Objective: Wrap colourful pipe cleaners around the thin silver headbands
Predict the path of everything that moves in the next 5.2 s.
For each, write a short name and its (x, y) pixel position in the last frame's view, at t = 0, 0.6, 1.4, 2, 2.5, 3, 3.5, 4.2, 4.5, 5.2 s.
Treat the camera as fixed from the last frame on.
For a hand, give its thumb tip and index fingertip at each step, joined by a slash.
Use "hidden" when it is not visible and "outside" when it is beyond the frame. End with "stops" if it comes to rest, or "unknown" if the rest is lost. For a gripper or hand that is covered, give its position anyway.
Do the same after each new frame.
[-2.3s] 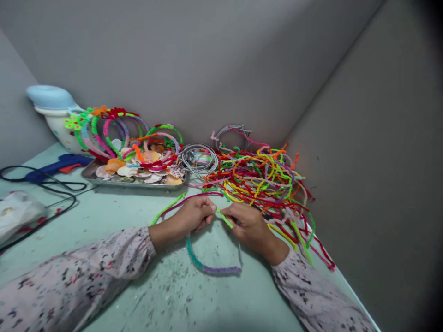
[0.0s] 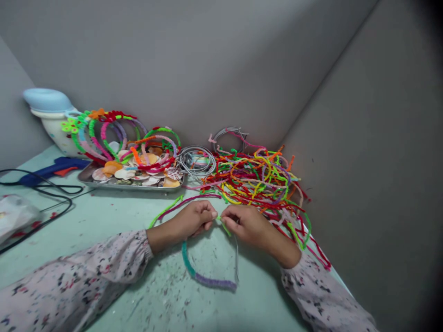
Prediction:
partly wrapped silver headband: (188, 264) (188, 264) (189, 254) (185, 258) (185, 259) (195, 257) (195, 259) (191, 258) (194, 257) (196, 252)
lime green pipe cleaner: (224, 225) (220, 221) (219, 209) (220, 214) (223, 211) (224, 204) (223, 205) (221, 211) (224, 210) (224, 208)
right hand: (225, 220)/(222, 223) (227, 221)/(226, 224) (228, 214)/(224, 207) (229, 216)/(221, 216) (234, 210)/(226, 206) (223, 209)/(222, 216) (223, 213)/(222, 214) (225, 213)/(221, 215) (224, 213)/(222, 215) (223, 210)/(222, 210)

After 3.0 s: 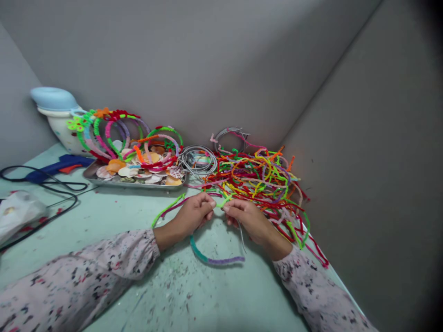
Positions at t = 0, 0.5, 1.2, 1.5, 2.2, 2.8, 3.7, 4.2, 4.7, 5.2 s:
partly wrapped silver headband: (197, 253) (197, 254) (194, 253) (196, 253) (198, 248) (197, 247) (192, 249) (193, 247) (193, 241) (194, 240)
lime green pipe cleaner: (226, 202) (225, 203) (222, 209) (225, 208) (226, 206) (224, 216) (225, 218) (225, 218) (225, 210) (223, 203)
right hand: (224, 207)/(224, 214) (225, 211)/(224, 212) (227, 211)/(223, 213) (226, 211)/(224, 213) (224, 209)/(223, 208) (229, 214)/(222, 215) (226, 212)/(227, 215) (227, 214)/(225, 217) (231, 202)/(228, 209) (224, 209)/(223, 204)

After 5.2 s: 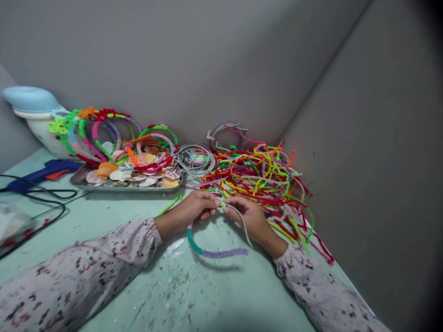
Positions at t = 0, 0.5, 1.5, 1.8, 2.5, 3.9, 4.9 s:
partly wrapped silver headband: (193, 245) (191, 247) (199, 251) (200, 251) (199, 252) (197, 255) (193, 258)
lime green pipe cleaner: (223, 204) (223, 207) (228, 201) (227, 201) (227, 201) (225, 210) (228, 221)
left hand: (221, 204)/(217, 208) (220, 207)/(218, 211) (221, 202)/(218, 207) (220, 202)/(217, 207) (220, 204)/(218, 208) (218, 209)/(218, 212) (221, 215)/(221, 218)
right hand: (224, 210)/(223, 204) (227, 212)/(223, 209) (229, 204)/(229, 214) (227, 206)/(225, 209) (228, 209)/(229, 208) (234, 215)/(225, 217) (229, 216)/(230, 222)

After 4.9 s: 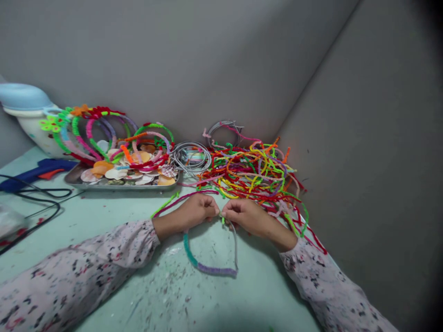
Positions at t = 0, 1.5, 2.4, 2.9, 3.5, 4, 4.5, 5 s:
partly wrapped silver headband: (189, 255) (189, 245) (195, 247) (195, 249) (191, 250) (191, 253) stops
lime green pipe cleaner: (223, 219) (220, 205) (223, 200) (222, 204) (222, 208) stops
left hand: (217, 213)/(216, 216) (217, 205)/(213, 209) (217, 201)/(214, 206) (217, 203)/(213, 208) (216, 208)/(215, 211) (217, 211)/(216, 214) stops
right hand: (224, 213)/(225, 220) (224, 209)/(219, 208) (225, 201)/(226, 210) (226, 207)/(224, 208) (227, 208)/(228, 217) (225, 212)/(227, 219) (227, 217)/(225, 218) (229, 215)/(225, 216)

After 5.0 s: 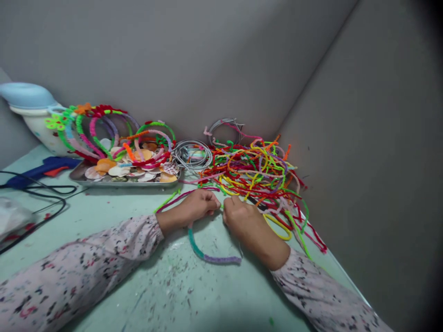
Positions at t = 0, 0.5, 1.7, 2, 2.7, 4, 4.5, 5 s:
partly wrapped silver headband: (195, 248) (195, 247) (202, 194) (196, 197) (206, 188) (204, 187) (203, 190) (205, 194)
lime green pipe cleaner: (222, 207) (222, 208) (227, 187) (220, 192) (228, 192) (228, 192) (224, 195) (225, 205)
left hand: (218, 208)/(217, 210) (221, 203)/(218, 208) (210, 180)/(213, 187) (202, 189)/(206, 195) (200, 195)/(201, 197) (195, 192)/(199, 190) (194, 191)/(197, 190) (196, 196)/(198, 194)
right hand: (230, 210)/(226, 212) (226, 202)/(225, 214) (234, 193)/(232, 199) (226, 200)/(224, 206) (235, 197)/(232, 200) (233, 202)/(231, 200) (227, 205)/(223, 208) (241, 191)/(235, 190)

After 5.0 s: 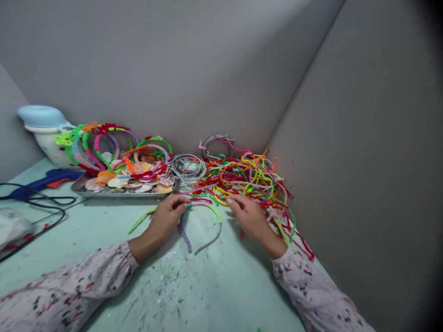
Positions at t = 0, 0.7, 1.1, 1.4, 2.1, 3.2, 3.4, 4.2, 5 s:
partly wrapped silver headband: (197, 203) (198, 201) (200, 201) (200, 202) (200, 201) (200, 202) (201, 201) (217, 217) (217, 217)
purple pipe cleaner: (270, 181) (267, 154) (282, 140) (268, 154) (257, 171) (270, 163) (257, 171) (246, 174) (224, 179)
left hand: (189, 204)/(191, 203) (191, 204)/(193, 203) (191, 202)/(193, 203) (192, 203)/(193, 203) (192, 204)/(194, 206) (192, 205)/(194, 206) (199, 205)/(200, 204) (239, 190)/(237, 193) (208, 195)/(208, 201)
right hand: (231, 200)/(225, 199) (275, 158)/(273, 157) (301, 145)/(298, 143) (274, 160)/(269, 164) (245, 174)/(246, 179) (277, 160)/(272, 164) (252, 176)/(255, 183) (253, 163)/(251, 164) (255, 164)/(252, 168)

